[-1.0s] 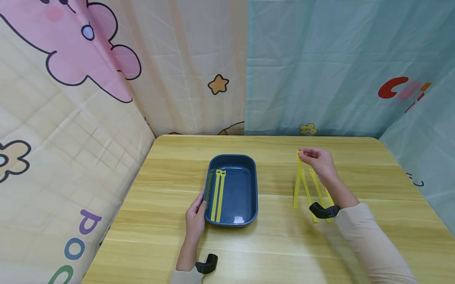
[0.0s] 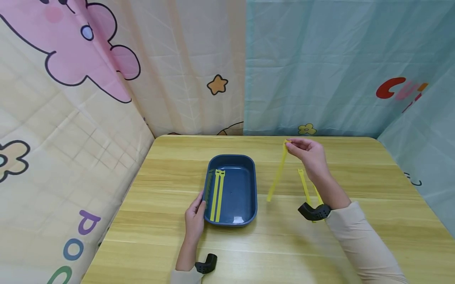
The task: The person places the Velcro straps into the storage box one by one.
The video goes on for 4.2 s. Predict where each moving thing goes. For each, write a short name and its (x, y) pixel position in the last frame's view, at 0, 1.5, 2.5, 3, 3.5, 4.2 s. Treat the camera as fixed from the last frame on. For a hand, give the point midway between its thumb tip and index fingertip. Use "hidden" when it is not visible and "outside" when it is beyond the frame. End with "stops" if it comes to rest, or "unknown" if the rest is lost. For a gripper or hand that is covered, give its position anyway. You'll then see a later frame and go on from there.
yellow Velcro strap: (278, 173) (236, 194) (231, 195) stops
right hand: (286, 143) (241, 165) (234, 168) (233, 168) (230, 168) (229, 166)

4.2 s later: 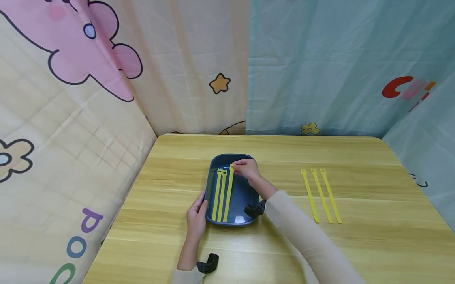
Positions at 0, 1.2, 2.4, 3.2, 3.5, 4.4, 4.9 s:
right hand: (231, 165) (231, 168) (231, 161) (255, 152) (263, 152) (298, 162) (305, 166)

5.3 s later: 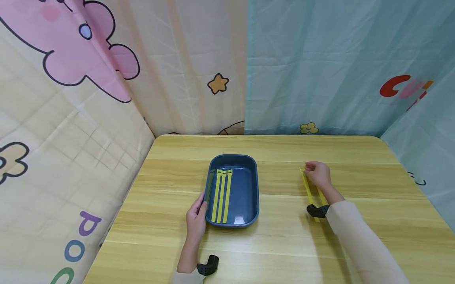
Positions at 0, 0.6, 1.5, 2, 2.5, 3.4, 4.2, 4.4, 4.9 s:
yellow Velcro strap: (309, 195) (310, 195) (312, 196) (311, 194) (311, 193) (310, 189) (311, 184) (310, 183) (308, 178)
right hand: (305, 168) (302, 170) (301, 171) (301, 171) (301, 169) (302, 163) (303, 156) stops

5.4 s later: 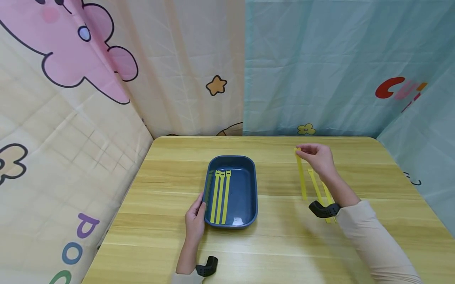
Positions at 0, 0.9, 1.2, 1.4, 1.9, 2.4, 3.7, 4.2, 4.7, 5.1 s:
yellow Velcro strap: (301, 174) (286, 169) (274, 162) (265, 164) (246, 179) (236, 197) stops
right hand: (298, 151) (282, 144) (273, 138) (265, 139) (247, 154) (235, 171) stops

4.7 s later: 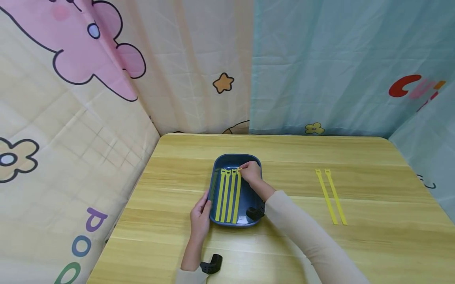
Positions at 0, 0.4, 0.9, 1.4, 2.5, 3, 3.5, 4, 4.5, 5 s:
right hand: (238, 170) (239, 170) (239, 170) (239, 169) (232, 161) (242, 155) (262, 155) (280, 158) (301, 163) (321, 165)

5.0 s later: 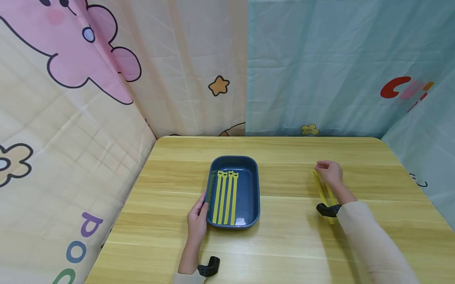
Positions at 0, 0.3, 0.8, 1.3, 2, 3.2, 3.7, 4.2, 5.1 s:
yellow Velcro strap: (322, 196) (322, 196) (321, 196) (323, 196) (325, 193) (322, 183) (318, 175) (313, 171) (287, 170)
right hand: (316, 166) (315, 168) (313, 170) (313, 170) (315, 166) (317, 154) (313, 148) (309, 143) (290, 140)

